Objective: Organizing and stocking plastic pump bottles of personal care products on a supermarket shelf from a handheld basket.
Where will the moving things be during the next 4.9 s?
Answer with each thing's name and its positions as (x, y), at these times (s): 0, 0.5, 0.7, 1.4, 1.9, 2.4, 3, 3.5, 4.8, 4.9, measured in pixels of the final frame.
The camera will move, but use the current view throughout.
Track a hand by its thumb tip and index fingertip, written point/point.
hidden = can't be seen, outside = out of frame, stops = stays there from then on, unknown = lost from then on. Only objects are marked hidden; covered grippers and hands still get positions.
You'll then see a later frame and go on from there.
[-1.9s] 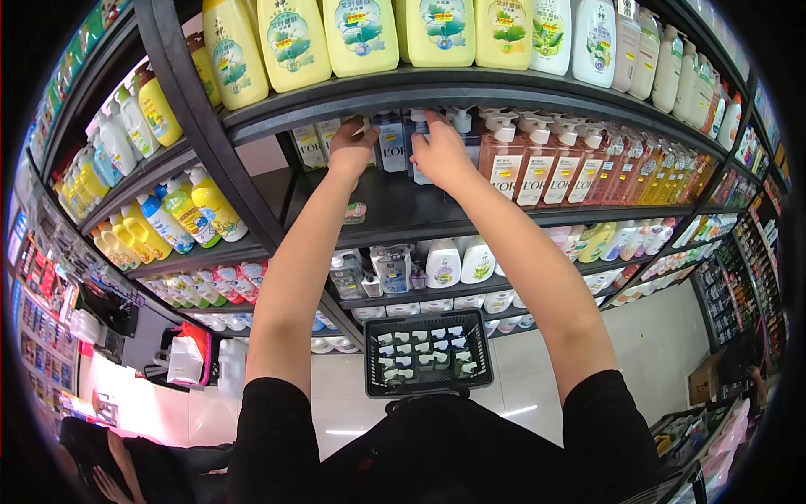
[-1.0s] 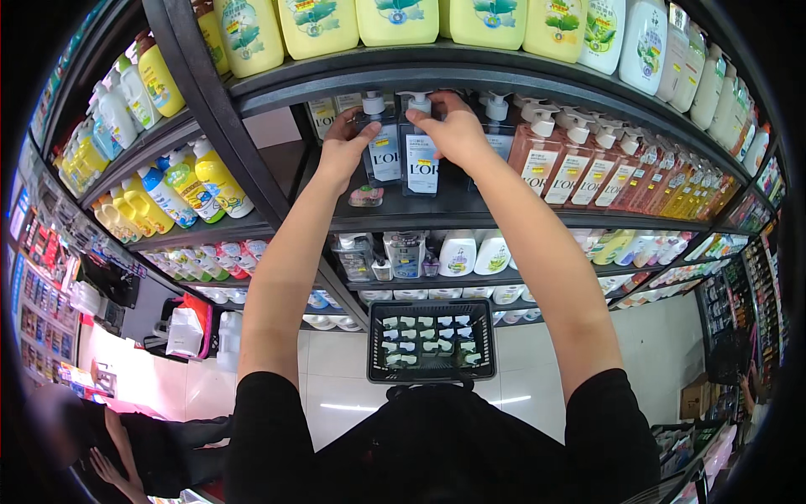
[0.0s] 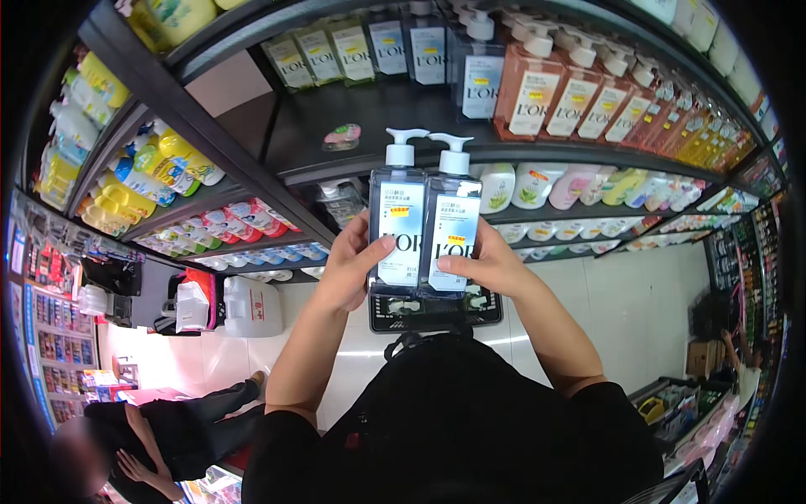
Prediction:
blue L'Oreal pump bottle: (397, 227) (422, 268) (426, 285) (431, 297) (434, 309) stops
blue L'Oreal pump bottle: (451, 231) (465, 266) (463, 283) (454, 294) (449, 309) stops
blue L'Oreal pump bottle: (479, 81) (479, 81) (479, 81) (479, 81) (479, 81) (479, 81) (479, 81) (479, 81) (454, 95) (442, 109)
left hand: (392, 238)/(391, 213) (406, 254)/(419, 252) (423, 270)/(424, 265) (434, 311)/(430, 293) (429, 318)/(431, 303) (429, 319)/(430, 306) (430, 314)/(431, 303) (403, 328)/(396, 333) (453, 109)/(431, 86) (443, 122)/(426, 101)
right hand: (438, 262)/(440, 215) (465, 254)/(454, 260) (453, 273)/(452, 263) (454, 308)/(458, 289) (453, 318)/(452, 302) (452, 320)/(452, 304) (457, 313)/(455, 304) (474, 309)/(477, 315) (477, 142)/(490, 117) (461, 153)/(474, 122)

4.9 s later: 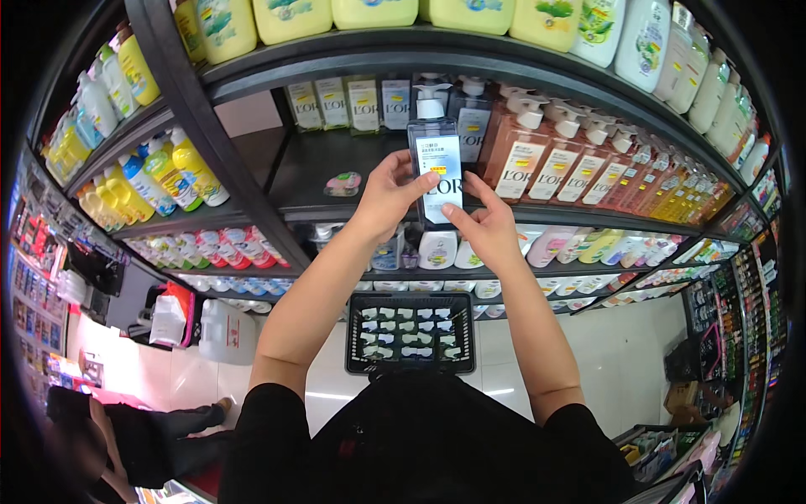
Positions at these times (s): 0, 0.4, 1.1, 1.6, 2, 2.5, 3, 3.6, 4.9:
blue L'Oreal pump bottle: (437, 169) (419, 244) (453, 281) (445, 323) (453, 330) (449, 339) (438, 356) (427, 368) (430, 365)
left hand: (435, 177)/(421, 156) (411, 221)/(415, 215) (447, 261)/(453, 258) (453, 258)/(458, 266) (470, 259)/(474, 275) (460, 323)/(462, 312) (432, 353)/(432, 342) (408, 372)/(402, 363) (415, 374)/(406, 370)
right hand: (448, 207)/(462, 179) (433, 279)/(431, 258) (469, 322)/(464, 300) (460, 350)/(456, 333) (467, 354)/(462, 342) (457, 358)/(457, 342) (448, 368)/(449, 348) (447, 375)/(444, 359) (454, 368)/(454, 369)

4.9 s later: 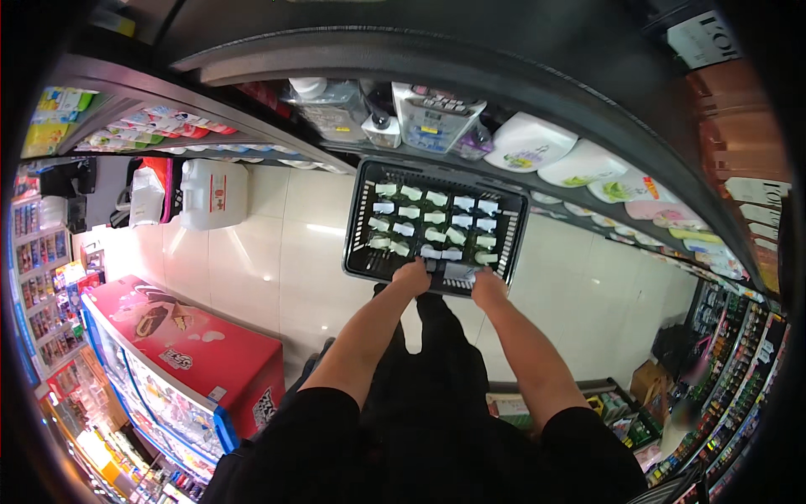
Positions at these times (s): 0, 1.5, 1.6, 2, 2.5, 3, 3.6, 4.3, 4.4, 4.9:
green L'Oreal pump bottle: (385, 190) (393, 196) (394, 204) (435, 291) (505, 284) (519, 172) outside outside outside outside
green L'Oreal pump bottle: (411, 193) (434, 202) (443, 212) (518, 310) (582, 330) (630, 221) outside outside outside outside
left hand: (435, 278)/(425, 267) (399, 205)/(399, 183) (402, 203)/(404, 176) (510, 132)/(511, 165) (617, 128)/(599, 163) unknown
right hand: (482, 284)/(481, 283) (430, 210)/(437, 189) (441, 209)/(452, 185) (579, 193)/(544, 188) (679, 230)/(641, 222) unknown

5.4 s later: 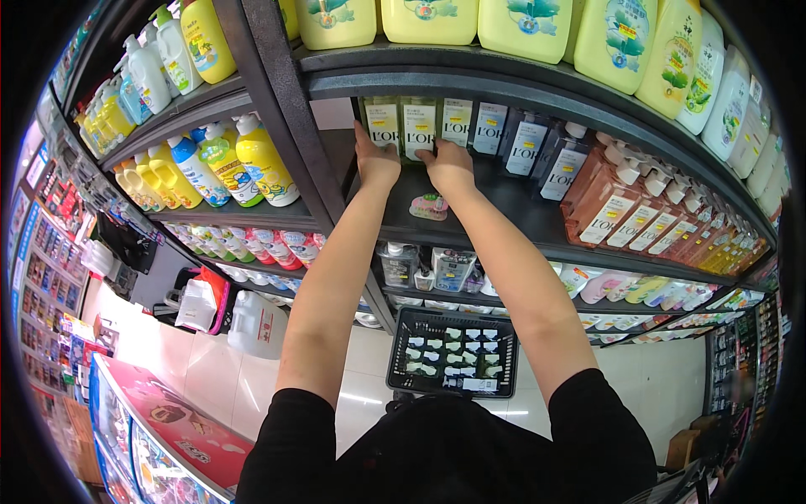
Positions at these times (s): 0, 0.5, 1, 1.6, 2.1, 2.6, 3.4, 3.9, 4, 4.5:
green L'Oreal pump bottle: (413, 367) (413, 367) (413, 367) (413, 367) (413, 367) (413, 367) (412, 367) (429, 358) (434, 353) (471, 338)
green L'Oreal pump bottle: (428, 370) (428, 370) (428, 370) (428, 370) (428, 370) (428, 370) (427, 373) (455, 364) (463, 362) (515, 345)
left hand: (390, 147)/(353, 121) (393, 139)/(357, 115) (396, 140)/(359, 112) (392, 149)/(350, 126) (415, 330)/(414, 329) (405, 379)/(401, 367) (408, 376)/(410, 370) (426, 361)/(421, 342) (431, 342)/(425, 323) (463, 267)/(473, 271)
right hand: (419, 151)/(431, 150) (423, 147)/(437, 146) (424, 149)/(439, 150) (419, 151)/(434, 154) (505, 330)/(505, 332) (449, 391)/(452, 387) (434, 386)/(435, 372) (454, 370)/(459, 352) (463, 353)/(467, 334) (526, 286)/(512, 283)

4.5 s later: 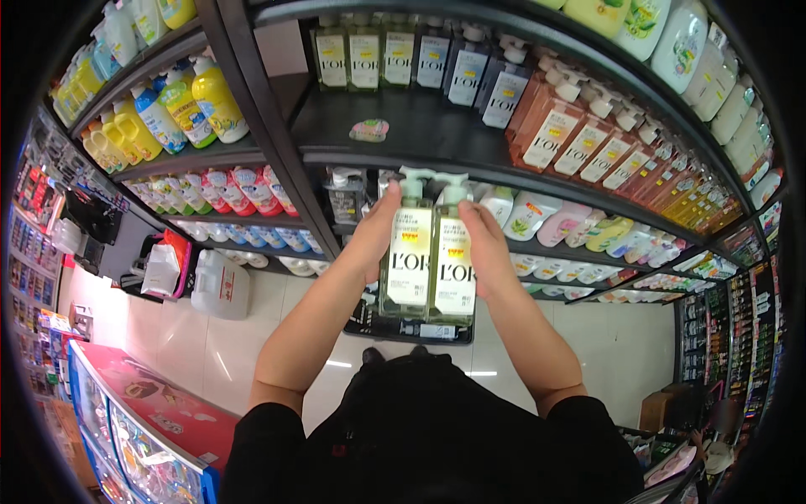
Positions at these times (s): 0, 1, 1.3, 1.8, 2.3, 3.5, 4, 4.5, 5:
green L'Oreal pump bottle: (408, 256) (401, 212) (374, 113) (362, 92) (356, 94) (325, 73) stops
green L'Oreal pump bottle: (453, 261) (452, 218) (419, 119) (402, 92) (409, 97) (362, 71) stops
left hand: (398, 185)/(413, 196) (370, 143)/(401, 153) (356, 63)/(373, 75) (338, 56)/(351, 51) (358, 112)/(341, 88) (320, 77)/(315, 72) (299, 74)/(318, 71) (302, 74)/(318, 75) (303, 75)/(318, 79)
right hand: (463, 202)/(452, 204) (463, 156)/(439, 163) (434, 67)/(416, 76) (415, 61)/(411, 51) (404, 128)/(415, 105) (361, 96)/(376, 81) (357, 95)/(381, 80) (360, 93)/(387, 73) (362, 90)/(388, 73)

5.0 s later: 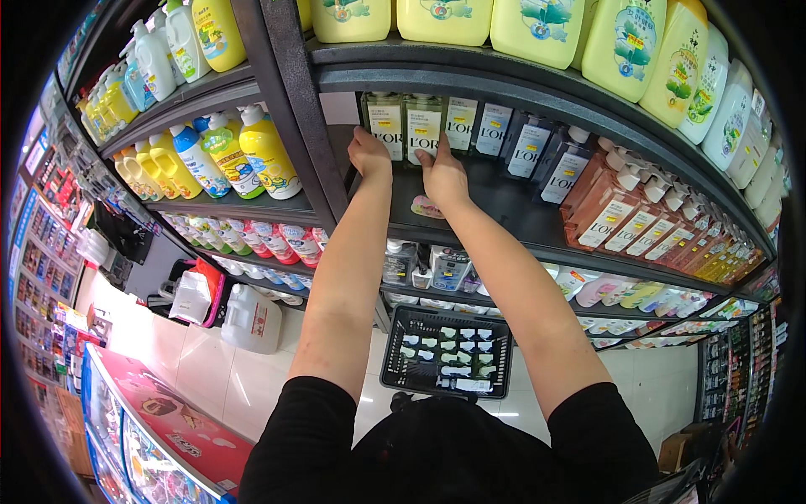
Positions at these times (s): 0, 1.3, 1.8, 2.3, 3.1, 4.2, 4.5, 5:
green L'Oreal pump bottle: (407, 352) (407, 352) (407, 353) (409, 357) (463, 361) (476, 272) (464, 186) (460, 173)
green L'Oreal pump bottle: (428, 341) (428, 341) (430, 344) (431, 342) (501, 369) (520, 286) (508, 198) (502, 181)
left hand: (354, 127)/(369, 131) (400, 376)/(395, 364) (403, 361)/(405, 356) (403, 370)/(409, 357) (481, 295)/(481, 303) (494, 199)/(489, 202) (479, 113)/(472, 113) (484, 137)/(460, 110)
right hand: (419, 151)/(445, 133) (458, 385)/(461, 378) (435, 348)/(434, 341) (433, 349)/(433, 338) (524, 305)/(506, 309) (521, 216)/(509, 210) (508, 138)/(507, 133) (490, 163)/(518, 129)

